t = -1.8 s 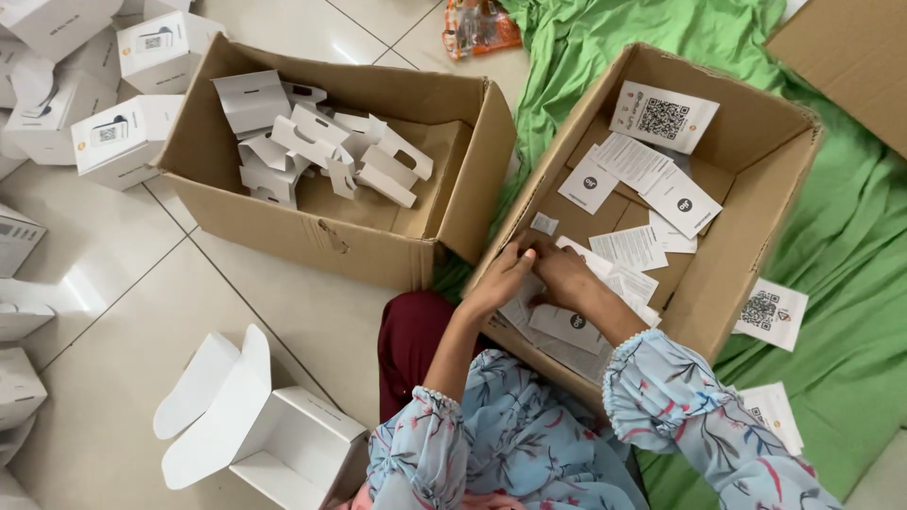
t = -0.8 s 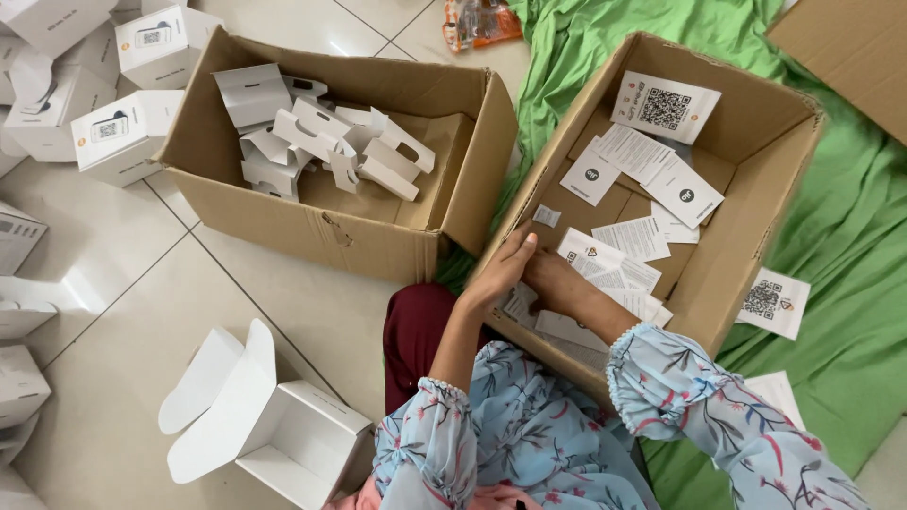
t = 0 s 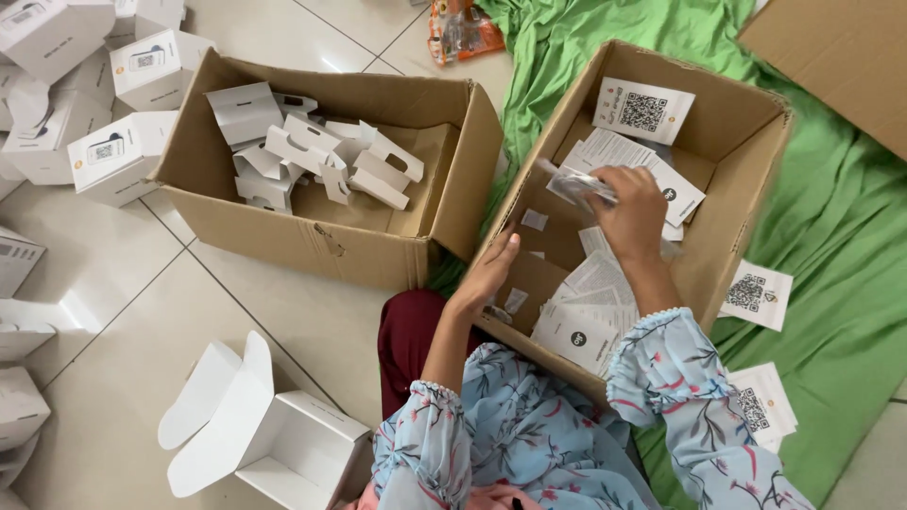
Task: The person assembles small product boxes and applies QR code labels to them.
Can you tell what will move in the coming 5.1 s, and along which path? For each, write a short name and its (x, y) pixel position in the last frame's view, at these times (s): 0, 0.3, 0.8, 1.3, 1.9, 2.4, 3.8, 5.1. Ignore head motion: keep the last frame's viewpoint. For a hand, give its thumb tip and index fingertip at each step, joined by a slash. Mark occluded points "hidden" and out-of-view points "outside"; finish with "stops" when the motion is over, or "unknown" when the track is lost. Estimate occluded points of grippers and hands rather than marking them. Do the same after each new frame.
small set of QR card and instruction leaflets: hidden hidden hidden (525, 247) (528, 245) (522, 228) (531, 239) (532, 277)
white card with phone and QR code picture: hidden hidden hidden hidden hidden hidden (557, 246) (565, 210)
white leaflet with large QR code: (578, 184) (547, 244) (573, 254) (587, 278) stops
left hand: (515, 238)/(510, 226) (513, 242)/(510, 229) (522, 251)/(516, 267) (525, 252)/(509, 227) (514, 246)/(509, 241) (509, 242)/(512, 226) (510, 243)/(516, 229) (522, 265)/(521, 263)
right hand: (574, 202)/(587, 181) (563, 307)/(548, 279) (528, 277)/(547, 233) (530, 259)/(534, 233) (559, 231)/(583, 207) (544, 266)/(558, 249) (555, 248)/(579, 216) (575, 217)/(581, 204)

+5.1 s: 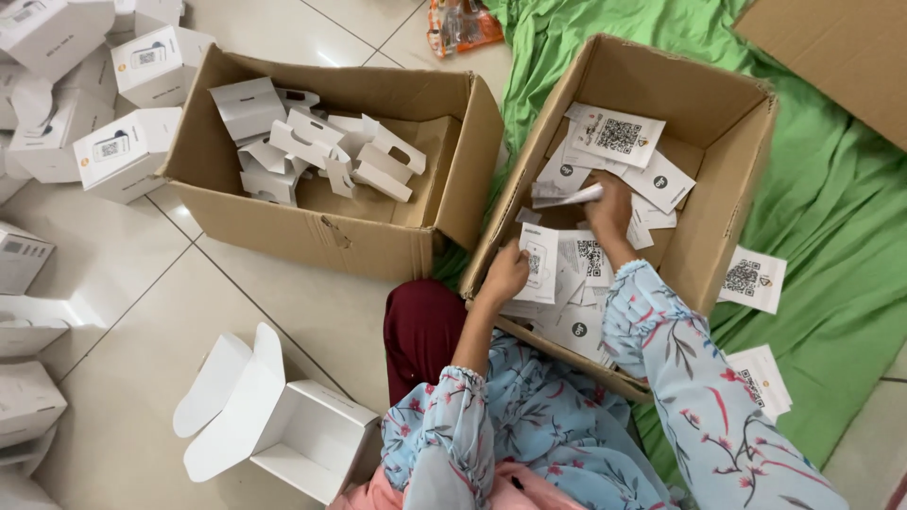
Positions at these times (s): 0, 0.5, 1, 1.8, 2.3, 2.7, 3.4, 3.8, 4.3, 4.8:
small set of QR card and instruction leaflets: (536, 264) (530, 262) (533, 260) (527, 262) (524, 259) (539, 263) (540, 258) (537, 257) (373, 313) (324, 426)
white card with phone and QR code picture: (568, 197) (560, 254) (570, 288) stops
left hand: (525, 252)/(524, 250) (514, 233)/(532, 229) (525, 255)/(531, 230) (518, 257)/(524, 231) (517, 254)/(521, 229) (520, 241)/(527, 240) (523, 263)/(526, 241) (519, 262)/(514, 233) (356, 319)/(352, 291) (323, 422)/(310, 424)
right hand: (578, 204)/(584, 190) (582, 264)/(583, 259) (571, 238)/(575, 226) (556, 221)/(554, 210) (565, 199)/(571, 193) (569, 260)/(575, 249) (545, 308)/(534, 289) (557, 274)/(558, 267) (388, 350)/(387, 338) (334, 443)/(315, 427)

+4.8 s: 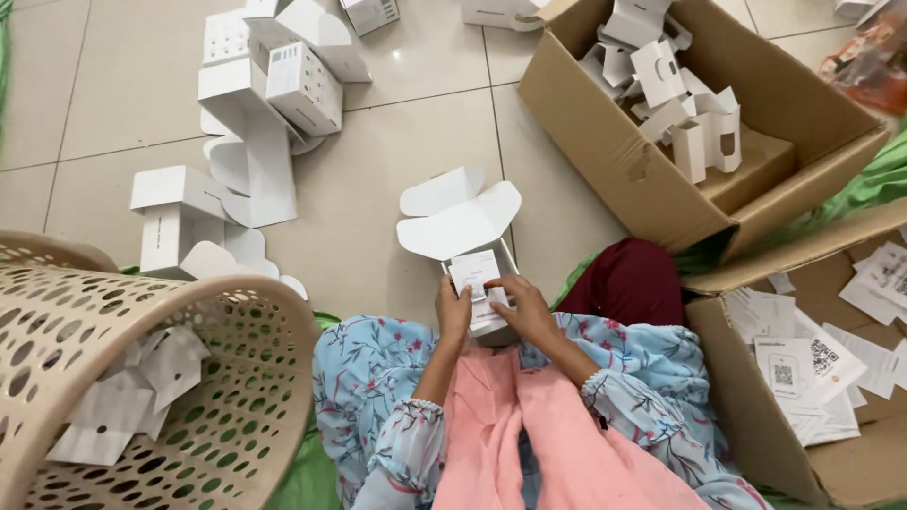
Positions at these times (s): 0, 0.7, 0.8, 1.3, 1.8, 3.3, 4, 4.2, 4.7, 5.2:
folded white cardboard insert with slots: (658, 74) (658, 74) (658, 74) (652, 68) (621, 47) (476, 286) (473, 289) (472, 291) (473, 287) (451, 284)
left hand: (468, 285)/(457, 278) (570, 149)/(563, 119) (605, 118)/(605, 89) (662, 93)/(669, 73) (615, 90)/(619, 68) (481, 315)/(475, 309) (483, 309)/(462, 285) (488, 321)/(467, 288) (480, 307)/(467, 271) (293, 306)/(271, 289)
right hand: (490, 305)/(485, 282) (611, 145)/(625, 110) (628, 134)/(658, 96) (630, 152)/(655, 144) (619, 147)/(647, 138) (497, 276)/(480, 261) (486, 282)/(495, 254) (489, 278)/(491, 265) (492, 272)/(484, 263) (367, 288)/(360, 284)

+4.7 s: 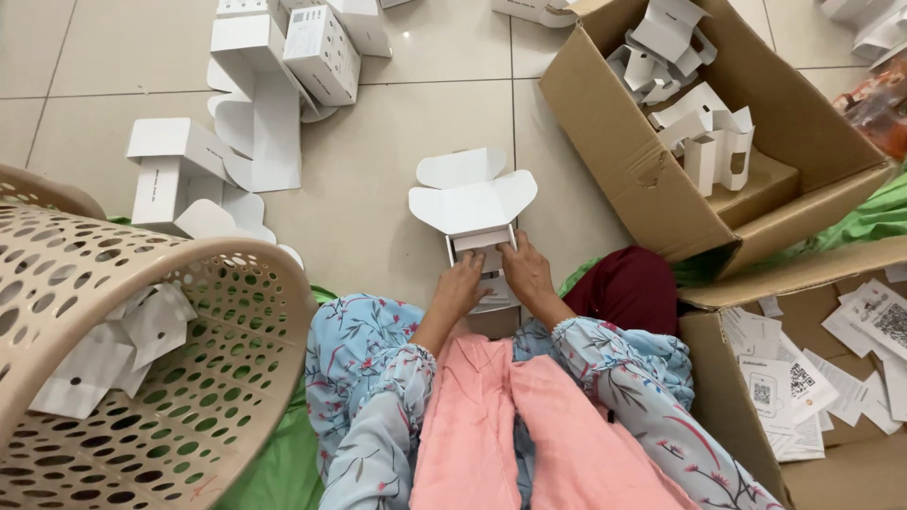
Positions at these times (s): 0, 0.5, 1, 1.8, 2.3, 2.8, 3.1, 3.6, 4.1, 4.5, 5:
white cardboard insert with round hole: hidden hidden hidden (184, 335) (454, 235) (486, 276) (485, 278) (494, 273) (505, 267) (505, 276) (507, 280)
left hand: (491, 291)/(481, 253) (301, 268)/(279, 247) (157, 328)/(144, 319) (202, 334)/(182, 292) (412, 229)/(403, 195) (437, 229)/(457, 235) (454, 242)/(448, 243) (461, 237)/(462, 239) (477, 224)/(480, 234) (475, 234)/(481, 242) (481, 240)/(481, 243)
right hand: (508, 256)/(500, 246) (383, 257)/(376, 252) (242, 320)/(220, 315) (272, 311)/(260, 265) (486, 221)/(485, 210) (493, 228)/(500, 236) (489, 231)/(492, 240) (502, 229)/(507, 236) (516, 225)/(516, 232) (513, 231)/(513, 234) (515, 234)/(509, 235)

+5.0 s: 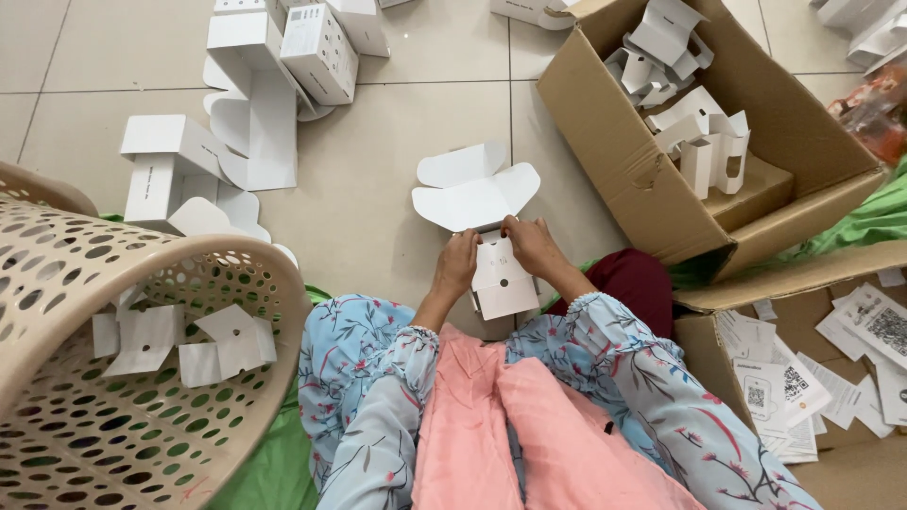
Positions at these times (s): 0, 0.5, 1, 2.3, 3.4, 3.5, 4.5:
white product box with open lid: (490, 241) (490, 241) (485, 243) (486, 245) (476, 252) stops
left hand: (476, 237)/(476, 240) (475, 248)/(483, 242) (473, 250)/(481, 246) (538, 244)/(516, 240) (503, 243)/(500, 244) stops
right hand: (510, 232)/(504, 233) (513, 236)/(500, 230) (495, 234)/(491, 227) (539, 256)/(529, 243) (522, 265)/(516, 252) stops

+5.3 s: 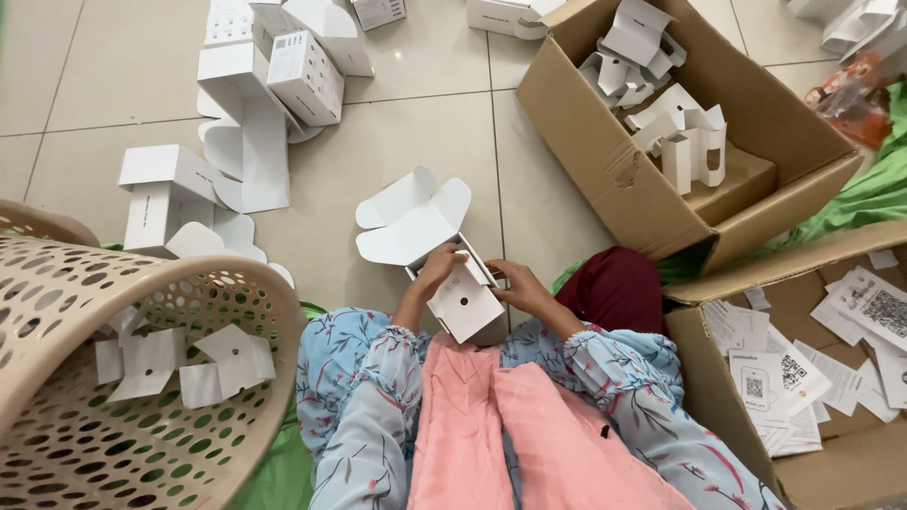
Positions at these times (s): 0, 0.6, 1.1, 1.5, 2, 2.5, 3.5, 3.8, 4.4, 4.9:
white product box with open lid: (442, 266) (443, 268) (435, 268) (438, 264) (431, 273) (462, 255) stops
white cardboard insert with round hole: (463, 299) (462, 298) (456, 298) (454, 289) (452, 299) (483, 286) (479, 274) stops
left hand: (465, 255)/(462, 252) (461, 257)/(460, 258) (451, 254)/(451, 255) (460, 239)/(452, 254) (456, 255)/(448, 260) (476, 249)/(464, 227) (456, 253)/(453, 232) (444, 247)/(434, 235) (449, 242)/(446, 228) (453, 236)/(455, 223)
right hand: (489, 291)/(482, 262) (490, 285)/(485, 270) (483, 282)/(481, 269) (484, 279)/(483, 270) (484, 283)/(487, 283) (509, 282)/(516, 276) (484, 297)/(490, 245) (483, 296)/(490, 244) (482, 286)/(489, 246) (479, 294)/(488, 247)

